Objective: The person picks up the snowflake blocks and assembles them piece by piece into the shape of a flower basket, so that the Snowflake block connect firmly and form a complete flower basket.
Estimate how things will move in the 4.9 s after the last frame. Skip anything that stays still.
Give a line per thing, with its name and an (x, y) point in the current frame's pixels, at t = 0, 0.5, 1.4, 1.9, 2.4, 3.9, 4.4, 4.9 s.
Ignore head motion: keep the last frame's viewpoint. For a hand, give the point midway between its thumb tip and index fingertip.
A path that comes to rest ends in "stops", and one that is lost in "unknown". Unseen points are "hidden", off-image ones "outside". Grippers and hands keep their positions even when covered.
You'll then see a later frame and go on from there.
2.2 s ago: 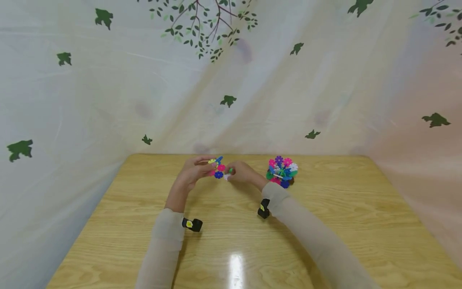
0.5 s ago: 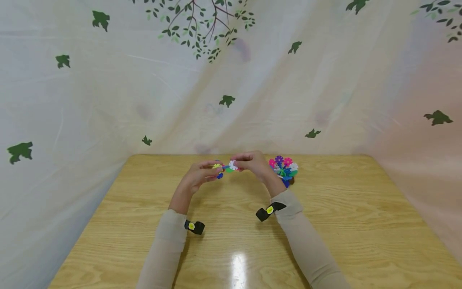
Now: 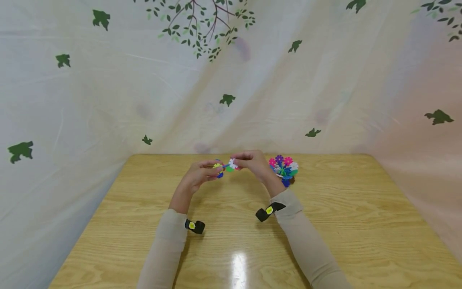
yellow snowflake block joined to a blue one: (218, 166) (218, 167) (210, 173) (206, 171) (206, 171) (209, 175) (210, 176) (206, 176)
white snowflake block: (233, 164) (231, 166) (220, 162) (215, 161) (216, 160) (217, 162) (217, 160) (211, 158)
pink snowflake block: (239, 169) (239, 169) (239, 169) (239, 169) (238, 171) (224, 160) (223, 160) (219, 159)
right hand: (234, 158) (231, 160) (230, 157) (237, 164) (239, 172) (224, 161) (223, 160) (228, 159)

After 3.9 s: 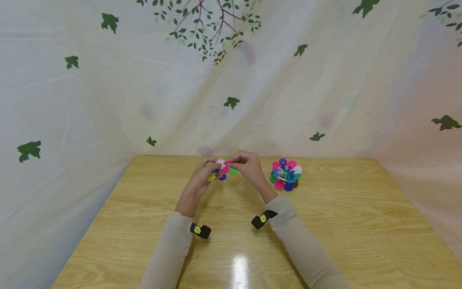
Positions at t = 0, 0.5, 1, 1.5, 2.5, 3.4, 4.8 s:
white snowflake block: (220, 164) (220, 162) (215, 160) (212, 159) hidden hidden (213, 162)
green snowflake block: (233, 171) (233, 171) (233, 171) (233, 171) (234, 173) (230, 161) (227, 159)
right hand: (228, 163) (227, 162) (231, 162) (234, 169) (235, 171) (231, 157) (228, 157)

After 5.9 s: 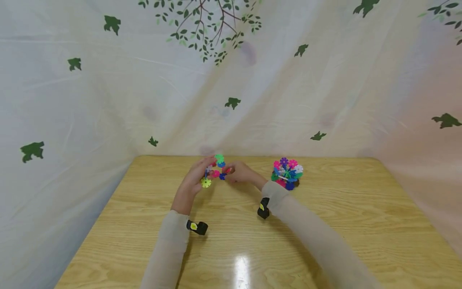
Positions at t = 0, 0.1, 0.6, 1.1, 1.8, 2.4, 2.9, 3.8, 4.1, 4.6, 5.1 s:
yellow snowflake block joined to a blue one: (206, 183) (206, 183) (204, 183) (207, 185) (208, 185) (209, 186) (215, 192) (206, 188) stops
white snowflake block: (209, 169) (209, 169) (207, 170) (208, 172) (209, 172) (210, 174) (213, 180) (203, 174) stops
green snowflake block: (219, 158) (219, 158) (218, 159) (219, 161) (219, 162) (220, 163) (216, 164) (207, 160) (209, 162) hidden hidden
dark blue snowflake block: (223, 176) (223, 176) (226, 180) (228, 168) (228, 162) (227, 162) (226, 163) (214, 159) (215, 158) (218, 161) (219, 161)
left hand: (217, 158) (216, 158) (216, 158) (218, 158) (218, 159) (220, 161) (225, 163) (214, 157) stops
right hand: (225, 175) (223, 176) (227, 181) (230, 167) (228, 161) (226, 162) (226, 161) (229, 166) (226, 170) (227, 173) (230, 177)

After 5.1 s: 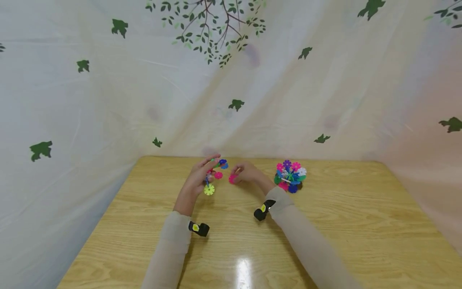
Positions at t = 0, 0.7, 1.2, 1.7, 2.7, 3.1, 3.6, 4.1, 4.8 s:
green snowflake block: hidden (212, 160) (212, 160) (214, 162) (216, 162) (217, 163) (209, 163) (199, 158) (200, 160)
dark blue snowflake block: (222, 162) (222, 162) (222, 163) (225, 165) (226, 164) (225, 165) (215, 160) (205, 155) hidden
pink snowflake block: (232, 179) (232, 162) (230, 161) (232, 163) (232, 163) (230, 165) (224, 161) (213, 154) (215, 156)
left hand: (220, 157) (219, 158) (219, 158) (223, 160) (224, 159) (226, 162) (221, 161) (211, 154) (213, 155)
right hand: (233, 179) (233, 159) (232, 159) (232, 160) (232, 159) (231, 161) (227, 159) (220, 176) (222, 182)

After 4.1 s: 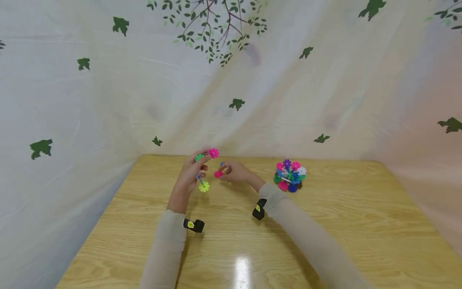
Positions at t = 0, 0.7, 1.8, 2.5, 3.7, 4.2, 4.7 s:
yellow snowflake block joined to a blue one: (204, 186) (204, 189) (208, 191) (209, 192) (218, 200) (219, 207) (212, 203)
white snowflake block: hidden hidden hidden (208, 181) (210, 187) (208, 197) (201, 195)
pink snowflake block: hidden hidden hidden hidden (211, 180) (208, 189) (201, 187)
green snowflake block: (199, 157) (200, 159) (205, 161) (208, 162) (214, 174) (209, 183) (202, 180)
pink snowflake block: (214, 153) (216, 155) (221, 159) (223, 159) (224, 165) (216, 170) (207, 167)
pink snowflake block: (218, 174) (222, 179) (230, 161) (232, 162) (232, 165) (223, 171) (214, 168)
left hand: (212, 153) (213, 154) (218, 158) (220, 158) (222, 164) (221, 169) (213, 166)
right hand: (220, 175) (222, 181) (231, 161) (230, 160) (230, 166) (227, 169) (227, 164)

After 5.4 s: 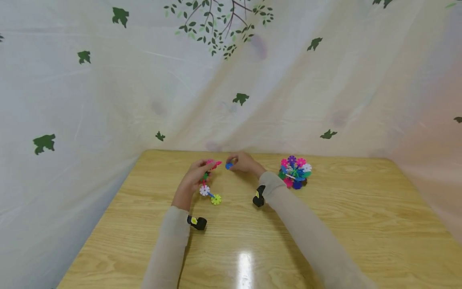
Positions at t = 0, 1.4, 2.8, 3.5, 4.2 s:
yellow snowflake block joined to a blue one: (216, 199) (221, 202) (222, 200) (225, 201) (228, 195)
white snowflake block: (205, 190) (211, 192) (211, 191) (214, 192) (219, 182)
pink snowflake block: (204, 182) (211, 185) (210, 184) (213, 184) (220, 175)
green snowflake block: (206, 175) (213, 178) (213, 179) (214, 175) (222, 169)
pink snowflake block: (211, 162) (219, 164) (220, 164) (224, 168) (234, 163)
pink snowflake block: (218, 163) (227, 167) (226, 165) (230, 168) (241, 166)
light blue snowflake block: (229, 166) (234, 165) (233, 165) (237, 168) (247, 168)
left hand: (216, 162) (225, 163) (225, 163) (227, 174) (227, 184)
right hand: (229, 166) (235, 161) (235, 161) (237, 164) (249, 164)

